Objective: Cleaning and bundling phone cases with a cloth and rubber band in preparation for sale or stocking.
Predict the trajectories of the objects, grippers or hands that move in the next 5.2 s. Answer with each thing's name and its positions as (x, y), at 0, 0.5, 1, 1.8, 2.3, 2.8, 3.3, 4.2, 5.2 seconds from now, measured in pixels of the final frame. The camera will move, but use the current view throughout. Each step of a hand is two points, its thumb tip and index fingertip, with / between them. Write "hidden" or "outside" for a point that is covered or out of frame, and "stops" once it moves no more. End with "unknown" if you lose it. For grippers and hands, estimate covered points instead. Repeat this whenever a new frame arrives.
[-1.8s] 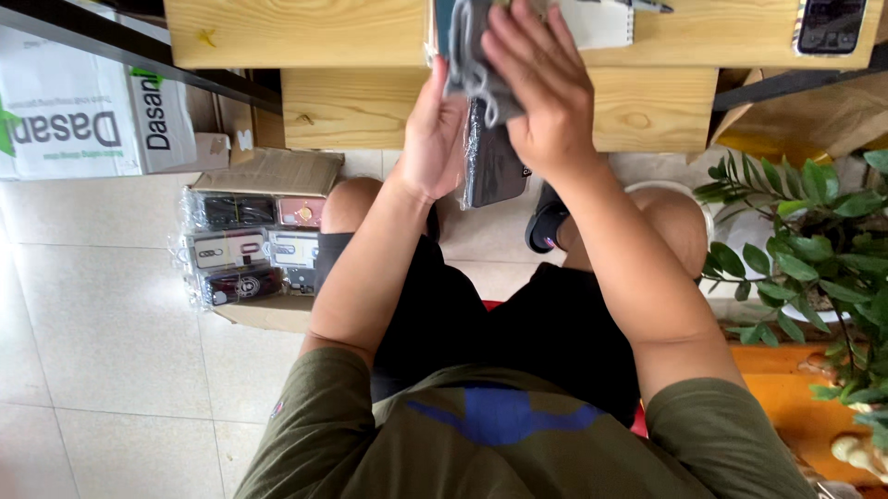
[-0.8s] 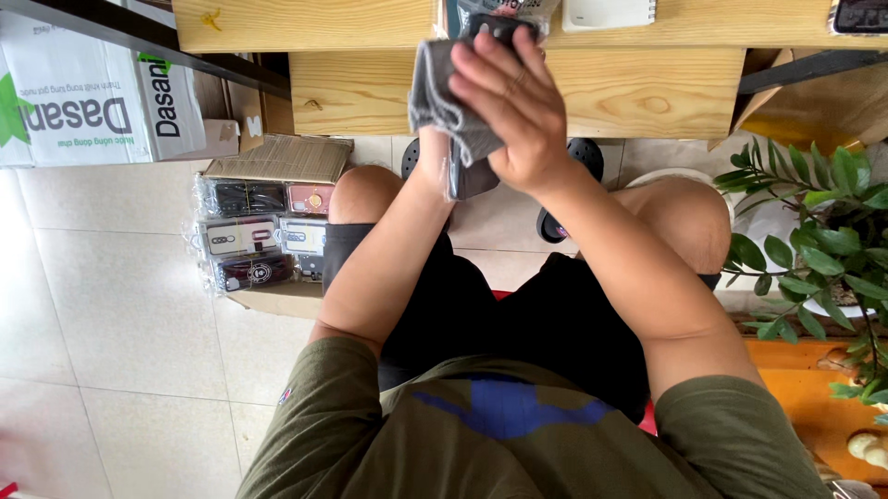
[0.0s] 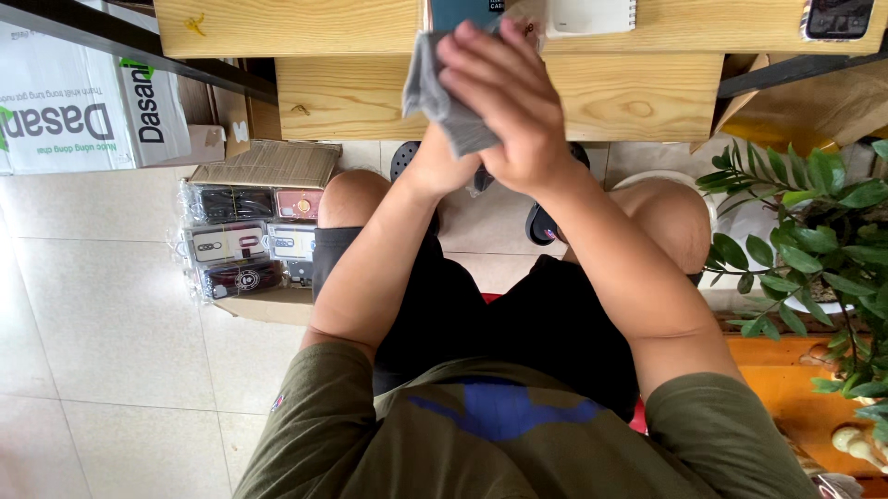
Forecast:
gray cleaning cloth: (444, 94) (516, 21) (463, 88) (539, 13) (555, 42) (562, 45) (582, 34) (548, 41) (450, 111)
black phone case in plastic sleeve: (481, 173) (493, 128) (480, 170) (500, 138) (472, 102) (459, 92) (447, 84) (479, 112) (447, 111)
left hand: (496, 107)/(505, 86) (497, 134)/(517, 56) (491, 131)/(515, 56) (508, 145)/(535, 61) (448, 54)/(446, 24) (418, 22)/outside (381, 4)/outside (465, 49)/outside (445, 27)/(462, 46)
right hand: (459, 104)/(444, 70) (538, 37)/(523, 12) (483, 94)/(466, 53) (563, 13)/(551, 34) outside/(583, 15) outside (578, 12)/outside (522, 46)/(524, 31) (461, 111)/(444, 88)

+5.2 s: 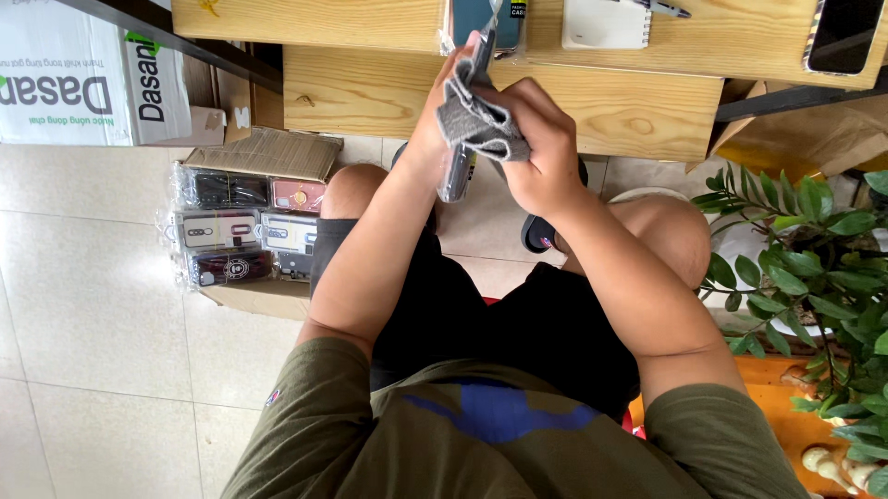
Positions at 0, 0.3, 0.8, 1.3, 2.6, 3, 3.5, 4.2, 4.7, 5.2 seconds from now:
gray cleaning cloth: (479, 118) (457, 172) (509, 113) (413, 194) (661, 35) (728, 25) (753, 25) stops
black phone case in plastic sleeve: (465, 118) (459, 79) (431, 84) (428, 70) (494, 92) (472, 16) (497, 5) hidden hidden hidden
stack of packaged phone cases: (493, 22) (493, 22) (493, 22) (493, 22) (493, 22) (493, 22) (493, 22) (516, 15) outside outside
left hand: (471, 36)/(484, 55) (450, 15)/(482, 47) (427, 19)/(462, 24) (431, 41)/(457, 68) (494, 74)/(498, 63) outside outside (497, 10)/(477, 1) (522, 23)/outside (551, 20)/outside
right hand: (486, 118)/(472, 95) (456, 171)/(446, 150) (507, 127)/(508, 113) (429, 187)/(404, 162) outside outside (530, 26)/outside (511, 35)/(513, 22) (540, 34)/outside (519, 29)/(507, 8)

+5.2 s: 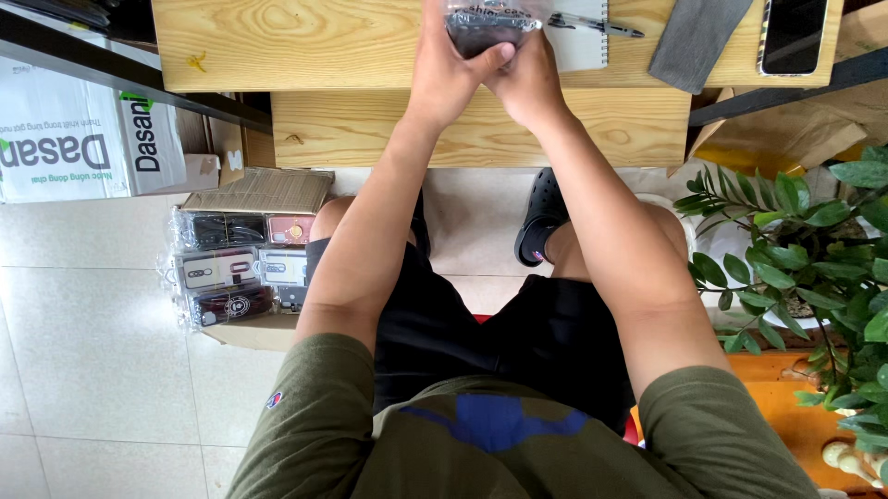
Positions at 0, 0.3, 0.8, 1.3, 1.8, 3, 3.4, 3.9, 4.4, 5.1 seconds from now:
stack of packaged phone cases: (488, 30) (483, 34) (476, 40) (482, 39) (442, 48) (364, 102) (358, 100) (358, 100) (378, 95) (367, 95)
left hand: (508, 48)/outside (517, 51)/(474, 6) (512, 54)/(466, 5) (510, 48)/(476, 2) (483, 19)/(456, 1) (436, 46)/(446, 18) (430, 36)/(435, 24) (429, 33)/(433, 25) (431, 32)/(430, 19) (433, 30)/(433, 16)
right hand: (480, 58)/(466, 41) (473, 63)/(470, 35) (468, 64)/(482, 16) (479, 71)/(489, 20) (486, 71)/(494, 3) (513, 84)/(506, 43) (514, 78)/(495, 50) (506, 74)/(507, 32) (507, 68)/(469, 68) (515, 74)/(502, 46)

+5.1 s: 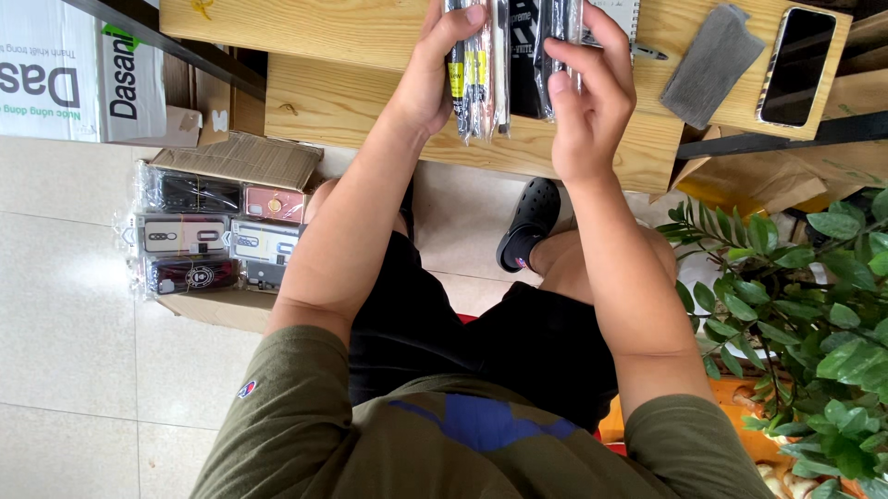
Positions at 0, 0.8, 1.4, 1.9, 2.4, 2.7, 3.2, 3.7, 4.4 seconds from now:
stack of packaged phone cases: (511, 62) (501, 63) (505, 60) (508, 58) (507, 55) (508, 56) (493, 50) (505, 38) (516, 18)
left hand: (480, 16)/(478, 3) (481, 19)/(482, 0) (477, 12)/outside (478, 14)/outside (483, 18)/outside (484, 18)/outside (497, 19)/outside (519, 37)/outside (529, 56)/outside
right hand: (561, 76)/(547, 46) (507, 96)/(526, 52) (542, 72)/(527, 36) (543, 79)/(516, 56) (485, 103)/(506, 58) (523, 94)/(524, 51) (491, 91)/(457, 86) (503, 82)/outside (482, 59)/(496, 18)

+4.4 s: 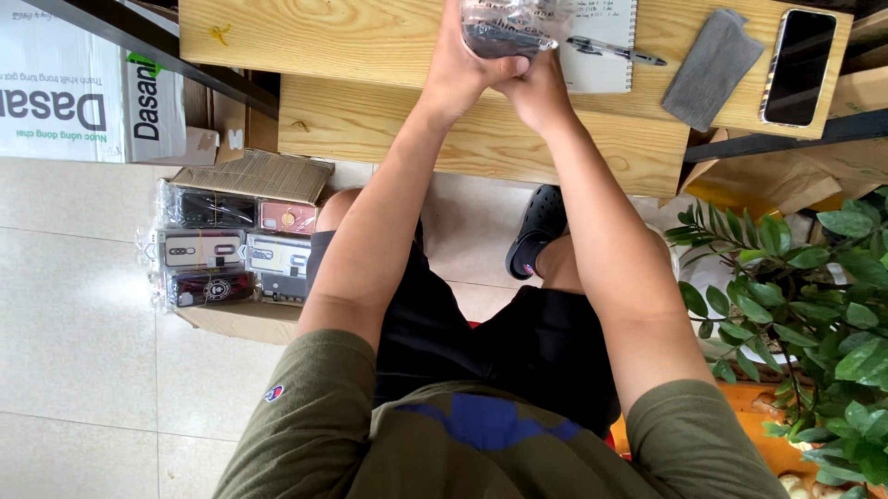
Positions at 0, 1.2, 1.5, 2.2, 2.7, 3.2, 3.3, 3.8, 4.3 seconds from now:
stack of packaged phone cases: (513, 28) (498, 64) (509, 65) (558, 77) (576, 77) (579, 72) (581, 68) (568, 68) (555, 73)
yellow rubber band: (221, 33) hidden hidden hidden hidden hidden hidden (479, 45) (470, 54)
right hand: (483, 69)/(495, 29) (492, 75)/(502, 63) (528, 81)/(524, 70) (570, 122)/(558, 91) (589, 120)/(568, 73) (591, 113)/(568, 53) (594, 109)/(572, 51) (580, 113)/(568, 78) (557, 122)/(547, 89)

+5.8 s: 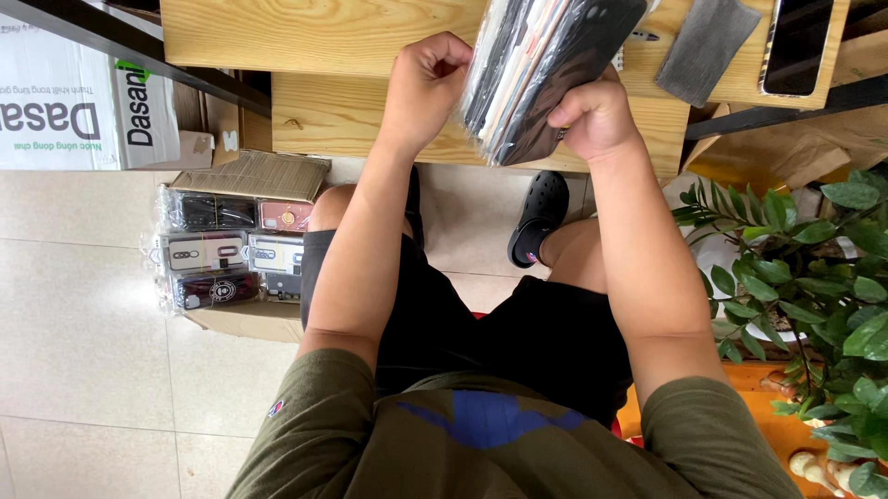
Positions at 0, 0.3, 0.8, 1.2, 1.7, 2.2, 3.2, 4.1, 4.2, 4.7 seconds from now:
stack of packaged phone cases: (544, 69) (549, 67) (549, 67) (546, 64) (572, 55) (550, 61) stops
left hand: (465, 68)/(474, 72) (460, 62)/(470, 62) (487, 59)/(496, 53) (477, 70)/(485, 60) (480, 50)/(486, 32) (489, 42)/(486, 36) (482, 71)/(494, 76) (482, 50)/(486, 58) stops
right hand: (558, 115)/(545, 75) (566, 107)/(556, 74) (564, 112)/(551, 77) (563, 105)/(553, 64) (603, 78)/(593, 47) (582, 80)/(553, 50) (583, 78)/(558, 57) (570, 94)/(550, 67) (567, 95)/(550, 68) (576, 91)/(553, 62)

